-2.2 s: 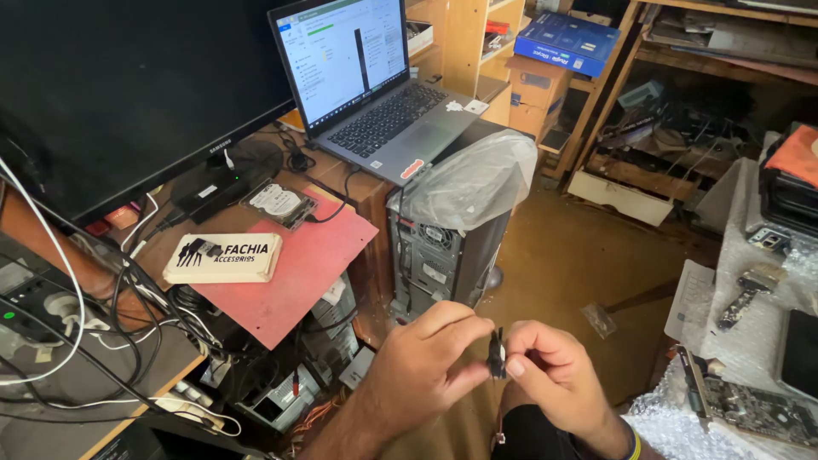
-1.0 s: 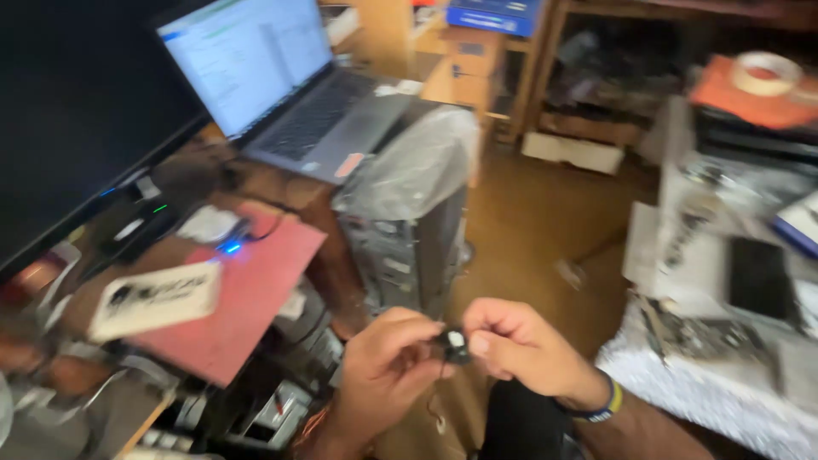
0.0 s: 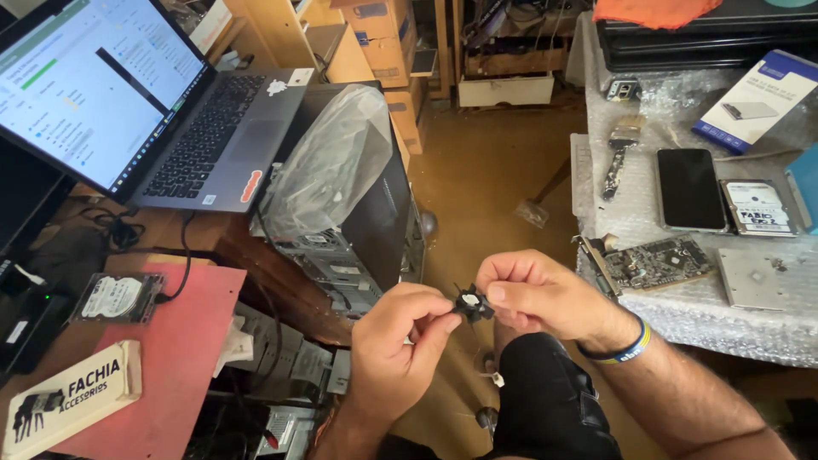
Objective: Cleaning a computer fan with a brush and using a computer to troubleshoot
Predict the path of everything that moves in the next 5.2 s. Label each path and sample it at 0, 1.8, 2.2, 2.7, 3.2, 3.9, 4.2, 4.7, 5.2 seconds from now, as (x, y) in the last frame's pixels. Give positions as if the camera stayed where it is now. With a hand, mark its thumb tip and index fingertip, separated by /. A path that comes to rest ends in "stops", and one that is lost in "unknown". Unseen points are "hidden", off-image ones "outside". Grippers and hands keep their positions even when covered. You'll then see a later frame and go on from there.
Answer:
small black cooling fan: (472, 304) (358, 380) (376, 343) (401, 292) (386, 283) (370, 291) (371, 306) (365, 321) (366, 319)
paintbrush with worn black handle: (617, 156) (617, 156) (620, 153) (640, 157) (497, 207) (478, 265) (473, 228) (513, 281) (500, 266)
left hand: (452, 313)/(449, 313) (339, 407)/(335, 381) (346, 360)/(359, 346) (379, 298)/(382, 300) (373, 284)/(370, 291) (362, 294)/(357, 298) (354, 315)/(354, 319) (356, 336)/(360, 343) (358, 335)/(362, 345)
right hand: (489, 292)/(496, 304) (648, 203)/(651, 184) (633, 149)/(609, 149) (614, 171)/(612, 159) (454, 234)/(454, 210) (426, 297)/(422, 267) (423, 254)/(426, 236) (460, 302)/(456, 280) (447, 292)/(439, 273)

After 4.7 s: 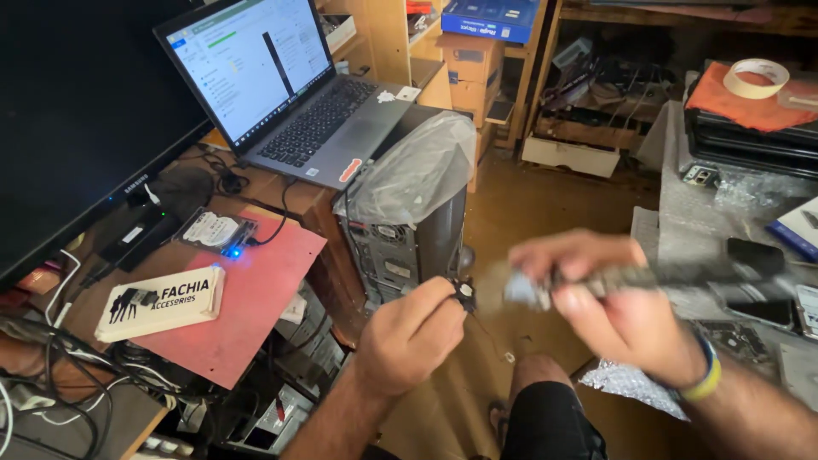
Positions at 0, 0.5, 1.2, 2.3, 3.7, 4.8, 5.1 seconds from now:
small black cooling fan: (464, 295) (462, 296) (453, 304) (456, 309) (461, 303) (460, 311) (472, 342)
paintbrush with worn black handle: (626, 280) (616, 267) (611, 227) (628, 258) (616, 259) (567, 246) (586, 256)
left hand: (454, 305)/(455, 313) (453, 307)/(452, 317) (436, 304)/(431, 305) (441, 302)/(437, 303) (455, 297)/(459, 287) (451, 296)/(454, 295) (457, 323)/(463, 325)
right hand: (566, 292)/(571, 272) (557, 281)/(556, 264) (559, 244)/(560, 230) (562, 291)/(563, 269) (552, 285)/(545, 266) (526, 261)/(523, 246) (560, 278)/(553, 280)

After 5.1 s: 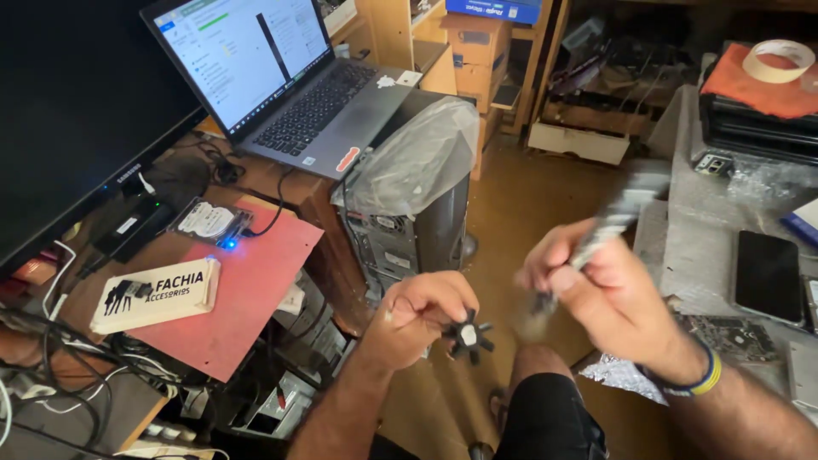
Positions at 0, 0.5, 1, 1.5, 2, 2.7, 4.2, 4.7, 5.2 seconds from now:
small black cooling fan: (468, 336) (496, 348) (476, 311) (464, 304) (467, 297) (464, 308) (465, 321) (473, 343) (469, 331)
paintbrush with worn black handle: (588, 248) (543, 306) (555, 307) (663, 264) (609, 319) (642, 279) (609, 355) (619, 347) (602, 315)
left hand: (452, 316)/(459, 318) (470, 323)/(485, 337) (475, 327)/(480, 329) (453, 306)/(438, 322) (461, 302)/(474, 308) (458, 307)/(434, 320) (455, 322)/(452, 331) (459, 345)/(461, 355) (463, 337)/(439, 342)
right hand: (560, 271)/(553, 272) (516, 325)/(518, 332) (507, 318)/(508, 308) (625, 278)/(620, 274) (535, 352)/(554, 316) (591, 304)/(614, 261) (558, 373)/(572, 349) (551, 367)/(558, 344) (525, 338)/(553, 334)

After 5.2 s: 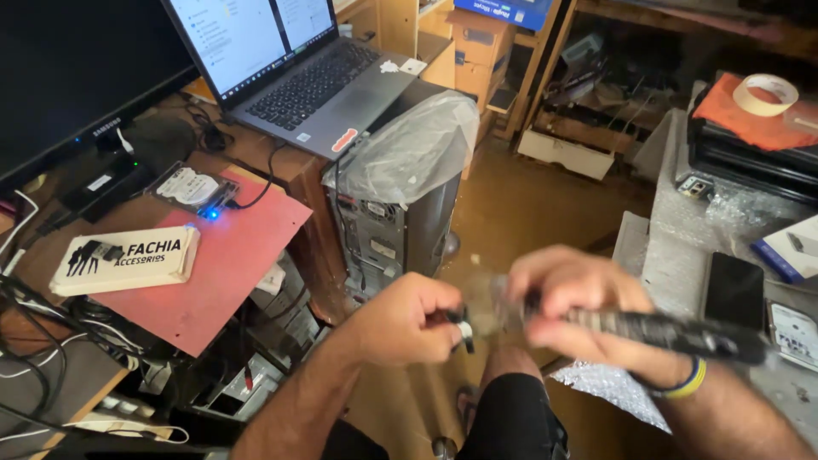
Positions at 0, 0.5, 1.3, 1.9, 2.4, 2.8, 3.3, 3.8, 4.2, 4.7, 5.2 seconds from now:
small black cooling fan: (463, 328) (457, 323) (466, 318) (457, 313) (476, 318) (466, 312) (455, 298) (451, 297) (448, 297) (388, 235) (389, 222)
paintbrush with worn black handle: (607, 323) (613, 333) (620, 276) (707, 352) (664, 306) (599, 251) (583, 235) (576, 243) (542, 237) (503, 134) (438, 129)
left hand: (456, 334)/(432, 338) (451, 327)/(431, 331) (453, 330)/(445, 323) (450, 306)/(458, 308) (471, 312)/(472, 325) (461, 309)/(464, 309) (446, 295)/(452, 296) (441, 294)/(449, 296) (438, 295)/(449, 296) (388, 237)/(385, 235) (389, 222)/(386, 222)
right hand: (529, 340)/(554, 339) (545, 341)/(559, 339) (563, 279)/(581, 273) (748, 381)/(732, 336) (592, 313)/(607, 298) (532, 259)/(549, 257) (521, 240)/(539, 240) (518, 246)/(528, 247) (497, 244)/(516, 246) (483, 131)/(487, 132) (419, 141)/(425, 140)

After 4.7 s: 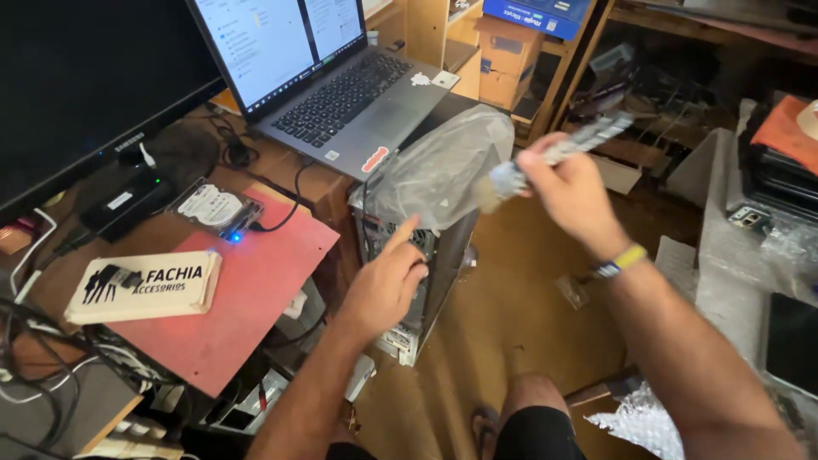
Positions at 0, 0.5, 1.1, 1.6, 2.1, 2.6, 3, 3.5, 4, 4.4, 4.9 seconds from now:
small black cooling fan: (421, 264) (418, 246) (418, 244) (417, 243) (476, 314) (512, 359) (504, 347) (499, 337) (500, 346) (505, 358) (503, 355)
paintbrush with worn black handle: (550, 158) (474, 147) (477, 131) (528, 121) (665, 251) (670, 329) (674, 313) (667, 357) (687, 342) (629, 315) (624, 300)
left hand: (421, 267)/(417, 264) (418, 246)/(414, 245) (417, 246)/(415, 245) (415, 244)/(418, 225) (466, 308)/(475, 305) (504, 357)/(522, 358) (495, 346)/(501, 356) (488, 332)/(503, 329) (494, 346)/(506, 335) (500, 359)/(512, 345) (495, 357)/(507, 344)
right hand: (527, 154)/(531, 155) (452, 160)/(458, 158) (462, 128)/(485, 139) (505, 126)/(513, 122) (653, 254)/(660, 243) (597, 336)/(613, 329) (601, 310)/(621, 304) (578, 369)/(601, 372) (589, 343)/(615, 333) (565, 322)/(588, 317) (566, 308)/(584, 307)

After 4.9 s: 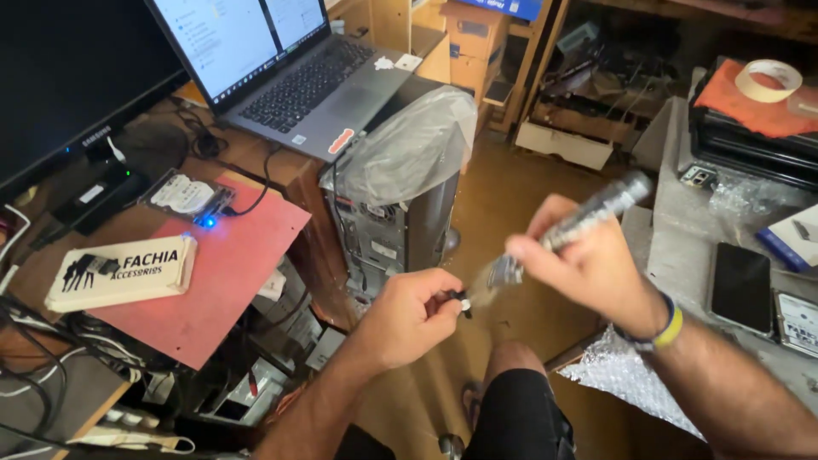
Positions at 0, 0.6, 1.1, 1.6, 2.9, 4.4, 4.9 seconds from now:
small black cooling fan: (461, 303) (449, 295) (450, 294) (458, 306) (457, 299) (454, 284) (450, 278)
paintbrush with worn black handle: (557, 238) (578, 219) (627, 240) (637, 323) (573, 340) (551, 358) (549, 355)
left hand: (454, 305)/(465, 293) (441, 296)/(452, 294) (454, 303)/(459, 288) (459, 317)/(468, 295) (457, 306)/(455, 312) (451, 282)/(451, 297) (446, 273)/(447, 288)
right hand: (508, 250)/(525, 249) (532, 220)/(545, 225) (583, 244)/(594, 242) (607, 336)/(625, 310) (538, 353)/(570, 339) (522, 363)/(534, 343) (516, 352)/(528, 334)

